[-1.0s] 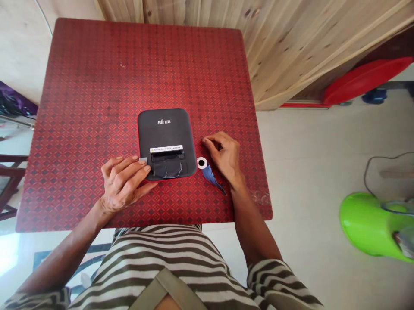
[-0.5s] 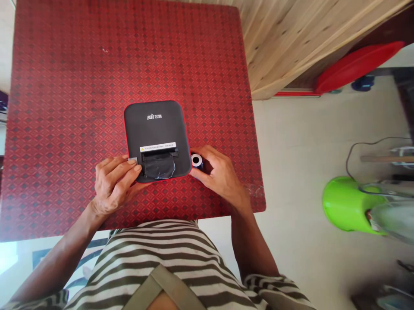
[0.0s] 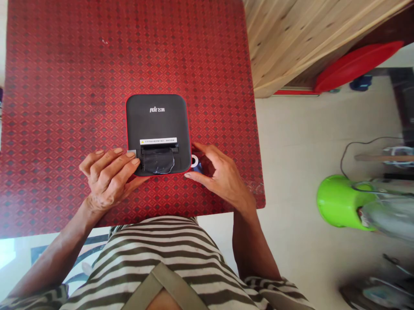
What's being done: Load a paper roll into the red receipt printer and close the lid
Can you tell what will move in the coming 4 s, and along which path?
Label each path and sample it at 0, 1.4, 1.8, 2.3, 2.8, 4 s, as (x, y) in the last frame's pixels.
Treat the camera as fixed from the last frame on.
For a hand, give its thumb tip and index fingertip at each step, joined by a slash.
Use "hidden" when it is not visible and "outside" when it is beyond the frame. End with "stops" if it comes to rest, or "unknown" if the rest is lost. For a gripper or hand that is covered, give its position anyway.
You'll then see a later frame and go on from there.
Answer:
red and black receipt printer with hinged lid: (158, 133) (155, 105) (156, 105) (154, 108) (156, 117) (158, 107)
black paper roll with white end: hidden (148, 131) (151, 128) (230, 79) (190, 116) hidden
dark paper roll with blue tail: (195, 162) (195, 162) (195, 162) (195, 162) (195, 162) (150, 132)
left hand: (145, 173)/(141, 167) (144, 173)/(132, 162) stops
right hand: (183, 175)/(189, 147) (157, 129)/(152, 129) (160, 129)/(151, 124) (213, 95)/(218, 69) (180, 122)/(187, 114) (152, 130)/(147, 135)

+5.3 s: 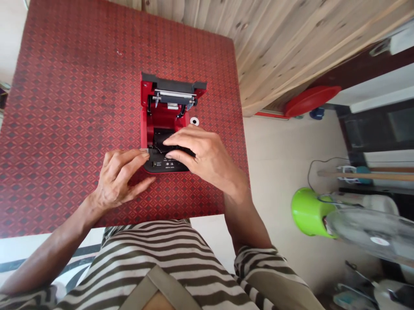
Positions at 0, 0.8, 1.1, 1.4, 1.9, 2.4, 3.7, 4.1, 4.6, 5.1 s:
red and black receipt printer with hinged lid: (169, 118) (171, 125) (169, 130) (167, 130) (167, 134) (168, 131) (168, 114) (168, 111) (168, 109) (168, 119)
dark paper roll with blue tail: (162, 139) hidden hidden hidden hidden hidden (163, 132) (161, 132) (159, 131) (225, 136)
left hand: (151, 177)/(147, 157) (163, 160)/(170, 127) (165, 186)/(171, 137) (167, 182)/(170, 138) (149, 173)/(150, 166) (152, 172)/(148, 153) (151, 172)/(148, 157) stops
right hand: (166, 151)/(161, 148) (178, 156)/(168, 160) (177, 155)/(170, 158) (180, 154)/(178, 143) (201, 147)/(195, 147) (201, 146)/(194, 147) (173, 136)/(165, 133) (166, 135)/(160, 132) (166, 132)/(160, 132) (209, 147)/(215, 136)

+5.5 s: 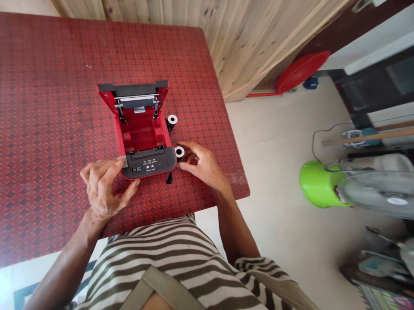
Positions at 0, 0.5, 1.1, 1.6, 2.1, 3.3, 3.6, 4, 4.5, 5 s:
red and black receipt printer with hinged lid: (141, 125) (141, 125) (138, 120) (136, 117) (137, 116) (134, 120) (139, 119) (143, 133) (145, 138) (145, 139)
black paper roll with white end: (171, 122) (170, 121) (147, 141) (137, 139) (139, 136) (140, 140) (141, 141) hidden hidden hidden
left hand: (138, 178)/(122, 163) (138, 178)/(122, 165) (137, 183)/(123, 165) (135, 180)/(122, 165) (136, 182)/(123, 166) (122, 166)/(102, 137) (116, 103)/(104, 66) (141, 180)/(142, 143) (145, 186)/(140, 145) (140, 178)/(128, 168)
right hand: (180, 164)/(176, 148) (165, 126)/(165, 120) (151, 148)/(144, 140) (144, 139)/(142, 142) (145, 136)/(140, 136) (143, 160)/(136, 166) (153, 165)/(144, 169) (152, 164)/(145, 166) (182, 141)/(177, 137) (185, 130)/(182, 131)

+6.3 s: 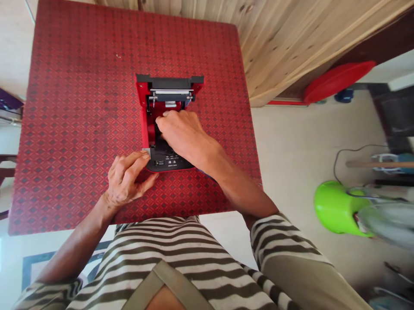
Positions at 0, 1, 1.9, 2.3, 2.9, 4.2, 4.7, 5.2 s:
red and black receipt printer with hinged lid: (168, 108) (168, 117) (168, 117) (168, 111) (169, 109) (173, 121) (170, 129) (170, 132)
black paper roll with white end: (159, 130) (196, 118) stops
dark paper roll with blue tail: (201, 153) (201, 153) (217, 143) (163, 132) (163, 135) hidden hidden hidden
left hand: (154, 172)/(148, 158) (156, 171)/(151, 155) (158, 171)/(152, 154) (157, 172)/(153, 154) (156, 172)/(153, 153) (162, 156)/(165, 123) (170, 181)/(167, 142) (161, 181)/(155, 143)
right hand: (164, 126)/(159, 131) (184, 118)/(190, 118) (207, 155)/(204, 143) (172, 129)/(164, 132) (169, 129)/(164, 134) (180, 156)/(170, 156) (178, 158)/(168, 154) (215, 147)/(209, 147)

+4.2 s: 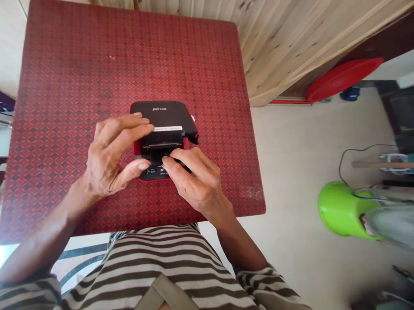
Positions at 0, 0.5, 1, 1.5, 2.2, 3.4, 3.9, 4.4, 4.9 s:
red and black receipt printer with hinged lid: (163, 127) (161, 134) (162, 138) (162, 138) (160, 121) (159, 124) stops
black paper roll with white end: (193, 119) (193, 119) (193, 119) (193, 119) (193, 119) (193, 119) (193, 119) (193, 119) (206, 113)
dark paper roll with blue tail: hidden hidden hidden hidden (159, 141) (210, 149) (193, 164) stops
left hand: (148, 167)/(154, 130) (161, 190)/(158, 149) (151, 192)/(144, 151) (151, 182)/(142, 171) (152, 177)/(139, 164) (149, 177)/(140, 168) (148, 176)/(140, 166) (149, 176)/(142, 171) (149, 175)/(141, 170)
right hand: (171, 164)/(161, 165) (170, 166)/(159, 162) (209, 155)/(202, 154) (206, 151)/(203, 154) (211, 152)/(206, 155) (198, 161)/(205, 142) (190, 166)/(187, 159) (216, 141)/(212, 136) (192, 123)/(192, 113)

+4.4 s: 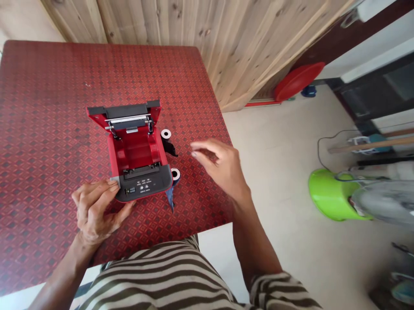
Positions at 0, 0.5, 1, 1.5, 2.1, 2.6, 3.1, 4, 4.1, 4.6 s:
red and black receipt printer with hinged lid: (134, 145) (136, 145) (137, 141) (134, 136) (134, 141) (124, 147) (134, 152) (139, 159) stops
black paper roll with white end: (166, 136) (178, 129) (145, 160) (132, 158) (129, 162) (132, 162) hidden hidden hidden hidden
left hand: (133, 196)/(122, 193) (133, 194)/(121, 192) (133, 198)/(120, 190) (133, 199)/(120, 189) (132, 198)/(118, 188) (113, 174)/(82, 138) (131, 200)/(132, 161) (135, 200)/(122, 186) (133, 199)/(121, 186) (134, 197)/(117, 182)
right hand: (193, 153)/(189, 149) (169, 139)/(168, 130) (147, 171)/(137, 156) (141, 151)/(139, 161) (148, 161)/(123, 161) (140, 173)/(134, 175) (151, 182)/(140, 180) (177, 147)/(173, 149) stops

